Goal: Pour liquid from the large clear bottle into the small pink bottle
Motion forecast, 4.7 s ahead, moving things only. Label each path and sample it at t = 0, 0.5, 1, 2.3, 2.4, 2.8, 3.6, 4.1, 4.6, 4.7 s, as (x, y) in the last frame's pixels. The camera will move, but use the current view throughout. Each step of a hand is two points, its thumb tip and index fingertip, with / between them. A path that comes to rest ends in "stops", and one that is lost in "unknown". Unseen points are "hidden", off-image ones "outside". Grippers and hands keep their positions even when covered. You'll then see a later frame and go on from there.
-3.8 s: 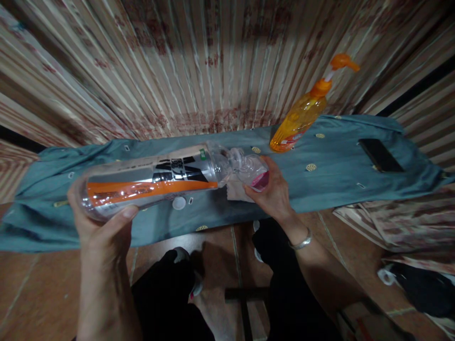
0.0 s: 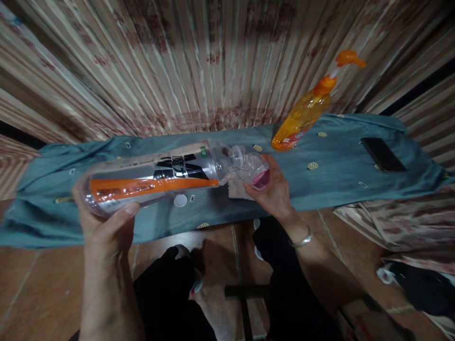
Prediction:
large clear bottle with silver and orange label: (159, 176) (159, 176) (159, 176) (165, 181) (166, 181) (163, 184) (163, 183) (161, 184) stops
left hand: (148, 208)/(98, 172) (146, 205)/(104, 169) (145, 205)/(99, 166) (139, 195)/(119, 167) (142, 198)/(121, 169) (141, 205)/(117, 175) (146, 211)/(110, 173) (144, 213)/(102, 172) (146, 216)/(97, 172) (146, 216)/(97, 173)

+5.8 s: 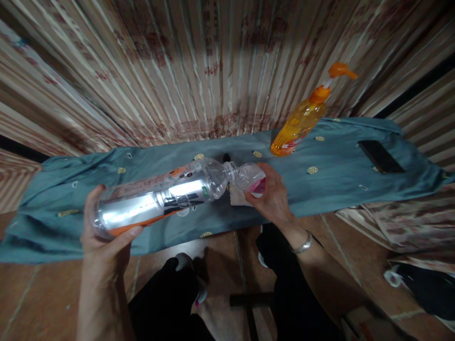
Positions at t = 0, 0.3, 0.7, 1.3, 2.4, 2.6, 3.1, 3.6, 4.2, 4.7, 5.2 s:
left hand: (151, 229)/(102, 186) (151, 230)/(99, 187) (150, 230)/(100, 186) (151, 229)/(100, 187) (154, 231)/(98, 188) (153, 232)/(97, 188) (155, 229)/(100, 187) (155, 231)/(100, 187) (137, 228)/(103, 186) (138, 221)/(104, 189) (140, 223)/(104, 190)

